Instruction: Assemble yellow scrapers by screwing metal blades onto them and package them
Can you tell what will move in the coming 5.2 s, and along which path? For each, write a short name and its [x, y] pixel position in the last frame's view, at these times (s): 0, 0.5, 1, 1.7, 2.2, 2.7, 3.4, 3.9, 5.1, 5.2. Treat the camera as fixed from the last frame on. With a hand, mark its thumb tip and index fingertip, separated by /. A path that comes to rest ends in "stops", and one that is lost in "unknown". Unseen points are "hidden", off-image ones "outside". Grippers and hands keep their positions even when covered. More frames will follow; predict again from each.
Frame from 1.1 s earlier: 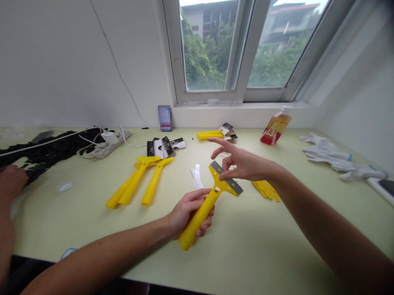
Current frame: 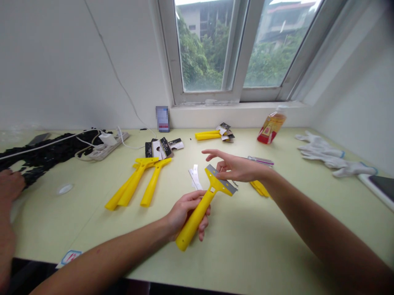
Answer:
yellow scraper handle: [200, 211] [197, 205] [196, 205] [197, 204] [195, 203] [194, 199] [194, 200] [191, 208] [181, 219] [181, 219]
metal scraper blade: [222, 179] [214, 173] [214, 173] [215, 173] [212, 171] [209, 170] [204, 164] [205, 169] [201, 182] [200, 183]
yellow plastic cover plate: hidden [260, 181] [259, 177] [246, 163] [221, 159] [207, 165] [203, 171] [202, 177] [195, 188] [194, 189]
yellow plastic cover plate: [258, 188] [253, 181] [241, 189] stops
left hand: [205, 201]/[212, 195] [201, 195]/[206, 190] [200, 195]/[205, 190] [201, 196]/[206, 190] [200, 195]/[205, 188] [198, 192]/[203, 185] [197, 191]/[202, 183] [196, 185]/[203, 186] [201, 186]/[201, 197] [202, 186]/[201, 198]
right hand: [217, 177]/[202, 154] [253, 178]/[252, 169] [261, 179]/[253, 169] [249, 166]/[243, 163] [227, 160]/[222, 155] [212, 165]/[210, 165] [209, 168]/[208, 166] [206, 177]/[202, 160] [201, 181]/[196, 170] [201, 181]/[197, 171]

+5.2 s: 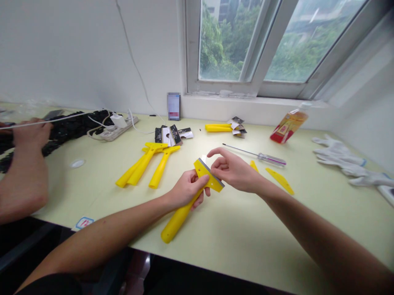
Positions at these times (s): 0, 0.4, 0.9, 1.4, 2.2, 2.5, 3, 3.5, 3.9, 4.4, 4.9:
yellow scraper handle: [189, 204] [182, 193] [179, 186] [180, 187] [180, 189] [183, 193] [187, 206] [186, 206] [203, 183] [203, 182] [198, 176]
metal scraper blade: [211, 172] [201, 160] [193, 153] [193, 153] [195, 156] [201, 162] [219, 187] [217, 183] [222, 172] [222, 173] [216, 169]
yellow plastic cover plate: [207, 176] [198, 163] [191, 157] [191, 158] [193, 160] [199, 166] [211, 184] [211, 183] [217, 174] [217, 174] [211, 170]
left hand: [213, 175]/[210, 187] [201, 162]/[200, 172] [193, 155]/[193, 166] [193, 155]/[193, 165] [196, 159]/[195, 167] [202, 165]/[200, 172] [214, 179]/[209, 194] [215, 181]/[212, 190] [209, 188]/[214, 167] [201, 186]/[213, 180] [200, 182]/[210, 175]
right hand: [212, 170]/[208, 160] [217, 164]/[212, 156] [218, 170]/[211, 166] [210, 181]/[204, 173] [225, 174]/[222, 175] [225, 170]/[224, 173] [208, 174]/[206, 175] [207, 176]/[204, 156] [213, 166]/[213, 150] [212, 164]/[211, 151] [238, 173]/[234, 172]

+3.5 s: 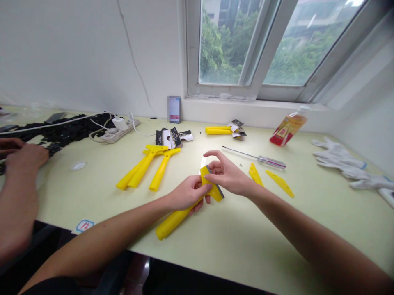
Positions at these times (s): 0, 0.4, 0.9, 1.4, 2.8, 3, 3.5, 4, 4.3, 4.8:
yellow scraper handle: [187, 208] [203, 185] [203, 185] [198, 179] [186, 191] [187, 188] [187, 187] [187, 187] [187, 188] [186, 193]
metal scraper blade: [217, 185] [222, 174] [222, 175] [216, 171] hidden [208, 157] [206, 156] [205, 155] [205, 155] [207, 159]
yellow plastic cover plate: [211, 185] [217, 176] [217, 177] [212, 173] [204, 166] hidden hidden hidden hidden hidden
left hand: [215, 183]/[212, 193] [209, 191]/[214, 170] [202, 188]/[213, 183] [201, 185]/[210, 178] [206, 174]/[205, 166] [205, 170]/[202, 164] [202, 169]/[198, 171] [203, 170]/[201, 170] [203, 171]/[201, 172] [209, 181]/[209, 167]
right hand: [208, 179]/[204, 159] [213, 168]/[213, 153] [212, 167]/[211, 154] [238, 175]/[234, 174] [234, 169]/[232, 172] [233, 170]/[231, 172] [221, 168]/[218, 169] [215, 166]/[213, 168] [215, 165]/[213, 167] [213, 169]/[211, 161]

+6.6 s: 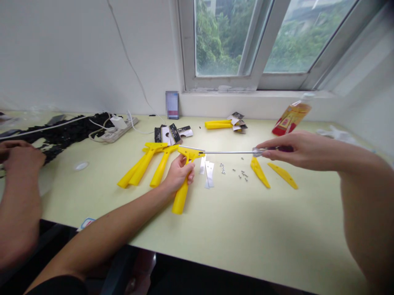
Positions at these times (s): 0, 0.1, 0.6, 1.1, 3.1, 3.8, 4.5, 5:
metal scraper blade: [191, 148] [191, 148] [192, 148] [192, 148] [189, 146] [185, 145] stops
screwdriver with clear purple handle: [254, 152] [254, 152] [253, 155] [257, 156] hidden [244, 140] [244, 140] [253, 148]
small metal screw: [199, 154] [198, 154] [198, 154] [199, 155] [196, 153] [191, 151] stops
right hand: [261, 156]/[254, 153] [261, 156]/[254, 153] [262, 157]/[255, 157] [266, 159]/[257, 161] unknown

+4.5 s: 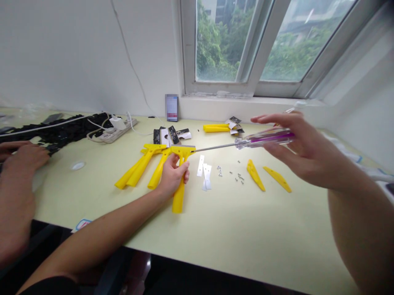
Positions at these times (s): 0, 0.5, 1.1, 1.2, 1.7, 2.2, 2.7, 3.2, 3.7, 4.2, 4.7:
yellow scraper handle: [180, 184] [182, 185] [182, 184] [181, 182] [181, 182] [180, 181] [180, 180] [180, 181] [182, 183] [181, 179] [191, 178]
metal scraper blade: [184, 146] [186, 145] [184, 144] [183, 143] [181, 143] [181, 144] [180, 143] [181, 144] [182, 145] [183, 143] [211, 161]
screwdriver with clear purple handle: [241, 143] [251, 151] [254, 148] [253, 148] [246, 144] [242, 140] [237, 140] [237, 139] [241, 136] [244, 134] [238, 149]
left hand: [194, 162]/[187, 156] [193, 163]/[186, 157] [193, 163]/[187, 156] [193, 162]/[187, 156] [192, 161]/[185, 153] [191, 161]/[185, 154] [191, 160]/[183, 156] [192, 161]/[183, 156] [192, 161]/[185, 158] [187, 158]/[187, 155] [200, 175]/[209, 168]
right hand: [265, 144]/[260, 121] [282, 147]/[277, 136] [283, 159]/[279, 139] [283, 161]/[276, 138] [276, 149]/[275, 135] [264, 141]/[266, 116] [256, 135]/[257, 120] [256, 132]/[256, 125] unknown

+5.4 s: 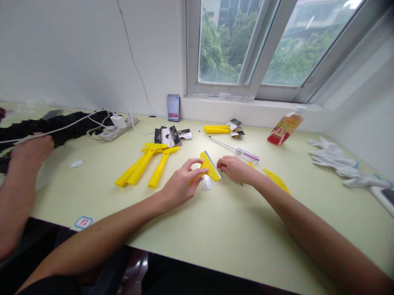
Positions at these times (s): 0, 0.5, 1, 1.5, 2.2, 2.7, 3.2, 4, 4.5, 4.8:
yellow scraper handle: [195, 178] [195, 174] [187, 177] [191, 184] [195, 188] [195, 186] [198, 188] [198, 186] [196, 180] [195, 172]
metal scraper blade: [213, 164] [211, 159] [202, 152] [203, 153] [206, 155] [209, 151] [208, 151] [209, 150] [211, 153] [211, 155]
yellow plastic cover plate: [209, 166] [207, 162] [200, 156] [201, 157] [204, 159] [207, 156] [206, 157] [206, 155] [209, 158] [207, 158]
left hand: [201, 178]/[210, 173] [200, 177]/[208, 168] [201, 170]/[199, 164] [198, 171]/[202, 164] [204, 175]/[206, 165] [207, 179]/[212, 167] [207, 179]/[206, 166] [206, 177]/[206, 167] [204, 177]/[209, 169] [196, 177]/[211, 168]
right hand: [222, 167]/[218, 170] [228, 159]/[228, 156] [230, 161]/[228, 160] [228, 160]/[228, 160] [221, 164]/[222, 165] [217, 166]/[217, 165] [218, 166]/[217, 168] [218, 162]/[218, 164] [216, 164]/[215, 154] [213, 166]/[213, 156]

